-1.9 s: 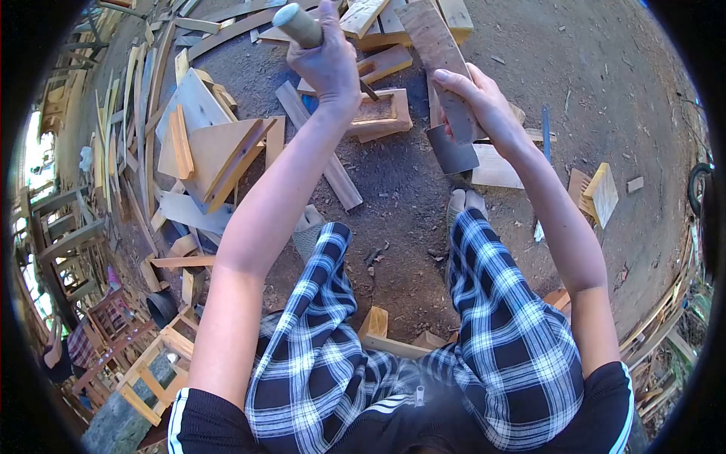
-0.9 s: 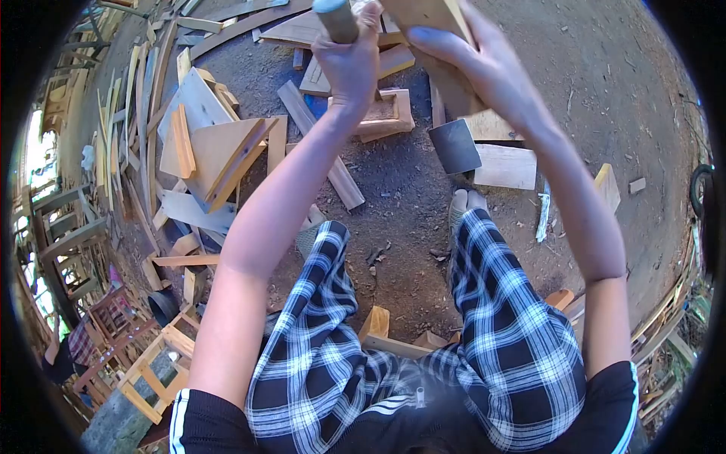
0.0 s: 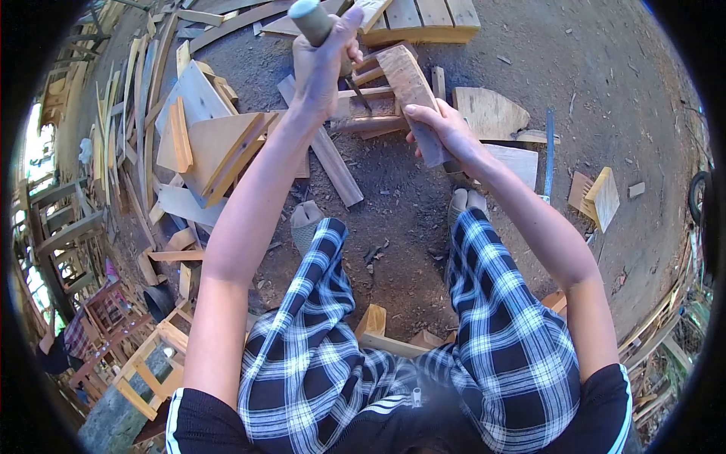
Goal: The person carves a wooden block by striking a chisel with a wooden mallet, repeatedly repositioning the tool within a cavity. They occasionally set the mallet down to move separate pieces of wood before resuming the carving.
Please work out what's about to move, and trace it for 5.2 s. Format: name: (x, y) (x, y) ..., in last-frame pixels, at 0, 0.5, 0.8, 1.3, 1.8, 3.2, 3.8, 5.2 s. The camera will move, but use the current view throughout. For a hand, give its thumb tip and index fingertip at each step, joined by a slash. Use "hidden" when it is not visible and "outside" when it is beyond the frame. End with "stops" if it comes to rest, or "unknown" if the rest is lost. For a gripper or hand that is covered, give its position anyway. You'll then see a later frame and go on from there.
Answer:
chisel with round wooden handle: (327, 43) (326, 44) (360, 47) (469, 114) (459, 83) (398, 52) (467, 117) (459, 94)
long wooden block mallet: (413, 100) (414, 98) (427, 97) (654, 94) (553, 79) (535, 67) (553, 71) (648, 114)
left hand: (354, 15)/(345, 40) (334, 4)/(345, 35) (400, 29)/(391, 51) (491, 122)/(483, 109) (482, 89)/(472, 74) (430, 44)/(419, 43) (482, 125)/(476, 107) (482, 100)/(466, 88)
right hand: (411, 107)/(416, 111) (413, 106)/(418, 112) (425, 101)/(427, 109) (627, 135)/(597, 99) (533, 151)/(563, 105) (520, 93)/(524, 82) (537, 100)/(533, 87) (596, 148)/(588, 106)

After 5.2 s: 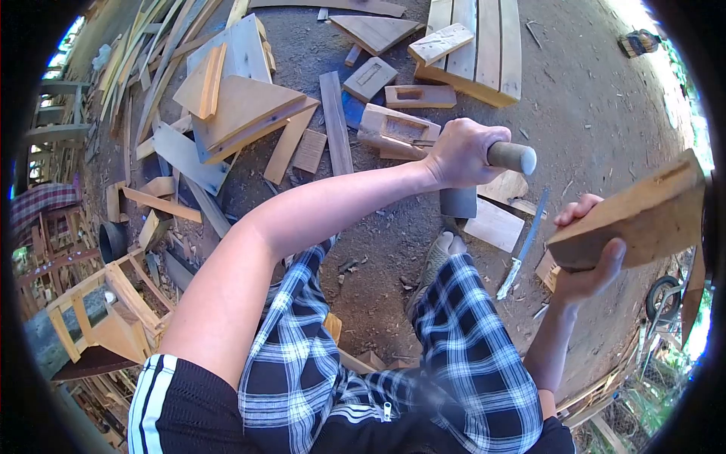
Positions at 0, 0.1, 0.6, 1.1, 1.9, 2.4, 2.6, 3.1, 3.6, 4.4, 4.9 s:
chisel with round wooden handle: (493, 154) (491, 151) (452, 74) (453, 79) (487, 150) (438, 59) (459, 89) (485, 169) (488, 161) (459, 105) (456, 104)
long wooden block mallet: (635, 218) (545, 167) (553, 158) (521, 159) (618, 220) (549, 165) (537, 169) (565, 182) (631, 239) (515, 196) (515, 196)
left hand: (509, 166)/(502, 152) (508, 161)/(501, 146) (484, 85)/(472, 85) (493, 89)/(478, 97) (507, 164)/(498, 150) (474, 65)/(460, 77) (495, 94)/(480, 96) (495, 183)/(495, 166) (500, 175)/(497, 161) (497, 113)/(481, 113) (495, 110)/(474, 118)
right hand: (590, 231)/(592, 200) (521, 214)/(551, 184) (523, 192)/(542, 166) (504, 181)/(516, 164) (554, 226)/(569, 199) (519, 202)/(538, 177) (509, 205)/(531, 178) (535, 215)/(550, 189) (587, 251)/(586, 205) (626, 360)/(618, 325) (590, 450)/(583, 396)

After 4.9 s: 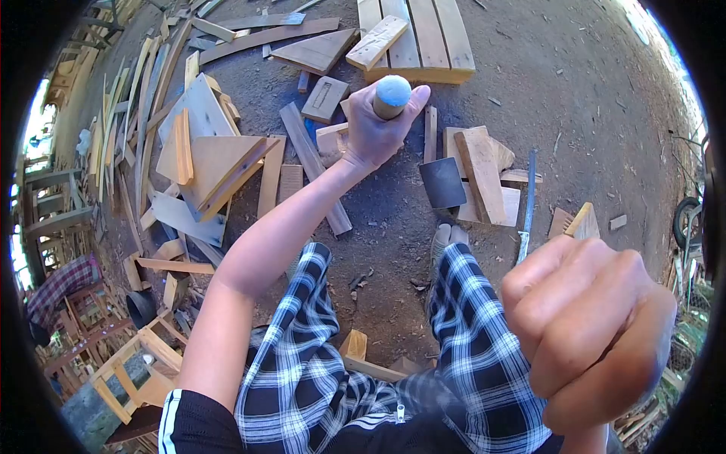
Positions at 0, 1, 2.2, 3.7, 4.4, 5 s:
chisel with round wooden handle: (388, 102) (386, 100) (365, 99) (320, 68) (447, 130) (411, 86)
long wooden block mallet: (481, 174) (481, 174) (481, 174) (477, 124) (547, 106) (515, 112)
left hand: (429, 93)/(414, 109) (426, 92)/(409, 113) (405, 86)/(394, 104) (347, 40)/(341, 66) (467, 134)/(455, 126) (438, 84)/(426, 79)
right hand: outside/(543, 415) outside/(557, 390) (477, 191)/(507, 162) (468, 169)/(485, 132) (524, 174)/(550, 132) (501, 161)/(514, 129)

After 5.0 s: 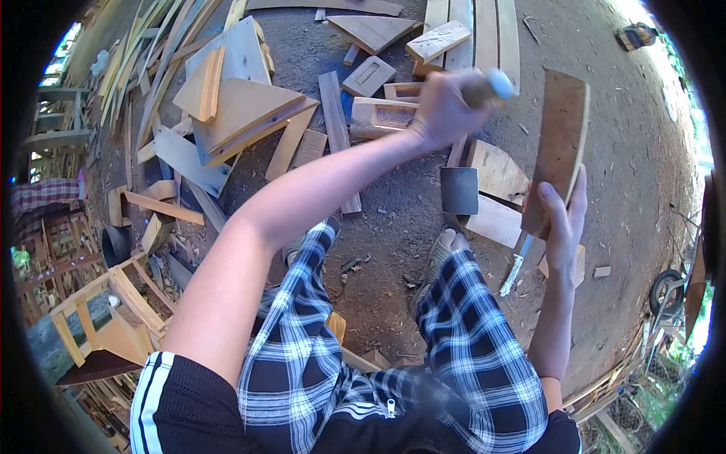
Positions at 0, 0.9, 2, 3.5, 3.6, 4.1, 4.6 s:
chisel with round wooden handle: (474, 93) (391, 119) (496, 174) (494, 167) (496, 161) (502, 162) (499, 153)
long wooden block mallet: (559, 148) (518, 155) (588, 160) (569, 167) (568, 165) (615, 182) (634, 244)
wooden block with carved cavity: (386, 118) (410, 128) (407, 122) stops
left hand: (500, 100)/(489, 92) (405, 141)/(417, 101) (510, 181)/(505, 170) (509, 181)/(505, 167) (509, 171)/(506, 159) (513, 173)/(512, 159) (516, 163)/(510, 153)
right hand: (540, 185)/(552, 161) (508, 186)/(524, 162) (565, 194)/(576, 169) (548, 204)/(559, 173) (545, 202)/(560, 172) (573, 225)/(595, 194) (557, 242)/(580, 217)

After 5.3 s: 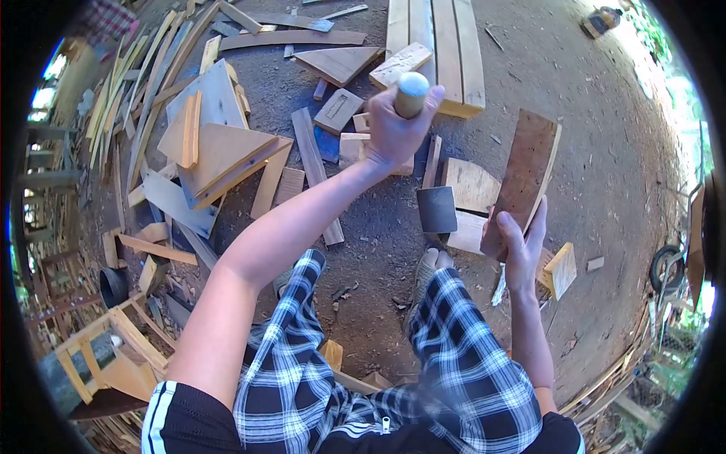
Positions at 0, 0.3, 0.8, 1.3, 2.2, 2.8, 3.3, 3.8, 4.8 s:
chisel with round wooden handle: (407, 102) (454, 157) (462, 166) (368, 76) (395, 95) (451, 159) (454, 175) (390, 92) (458, 165)
long wooden block mallet: (524, 179) (584, 192) (586, 197) (532, 168) (514, 162) (610, 189) (516, 177) (538, 170) (602, 204)
left hand: (437, 92)/(426, 109) (480, 157)/(464, 156) (480, 171)/(470, 162) (400, 61)/(391, 79) (429, 87)/(415, 99) (476, 160)/(459, 157) (474, 176)/(465, 170) (425, 82)/(412, 98) (475, 177)/(464, 161)
right hand: (502, 214)/(518, 185) (540, 229)/(556, 195) (515, 233)/(540, 203) (509, 202)/(525, 174) (486, 205)/(510, 178) (542, 217)/(558, 188) (489, 227)/(519, 191) (509, 208)/(529, 180) (543, 232)/(551, 197)

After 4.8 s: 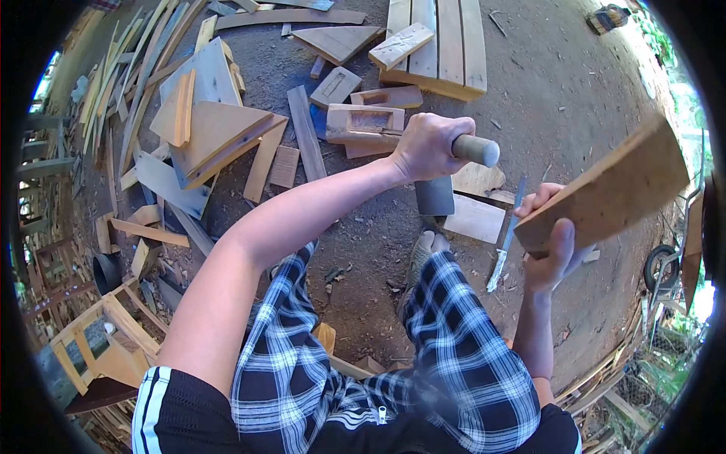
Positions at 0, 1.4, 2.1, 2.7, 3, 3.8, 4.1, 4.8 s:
chisel with round wooden handle: (458, 145) (445, 137) (391, 74) (378, 74) (412, 100) (384, 68) (361, 47) (361, 101)
long wooden block mallet: (607, 193) (577, 162) (508, 146) (491, 154) (553, 133) (505, 134) (491, 147) (478, 146)
left hand: (476, 159)/(465, 142) (472, 141)/(455, 135) (433, 70)/(416, 86) (418, 67)/(403, 81) (447, 94)/(428, 104) (421, 60)/(406, 76) (395, 48)/(385, 53) (384, 120)/(377, 95)
right hand: (547, 217)/(555, 183) (514, 200)/(550, 174) (475, 193)/(512, 167) (466, 202)/(499, 173) (497, 185)/(533, 155) (478, 176)/(507, 151) (468, 188)/(498, 164) (458, 188)/(487, 159)

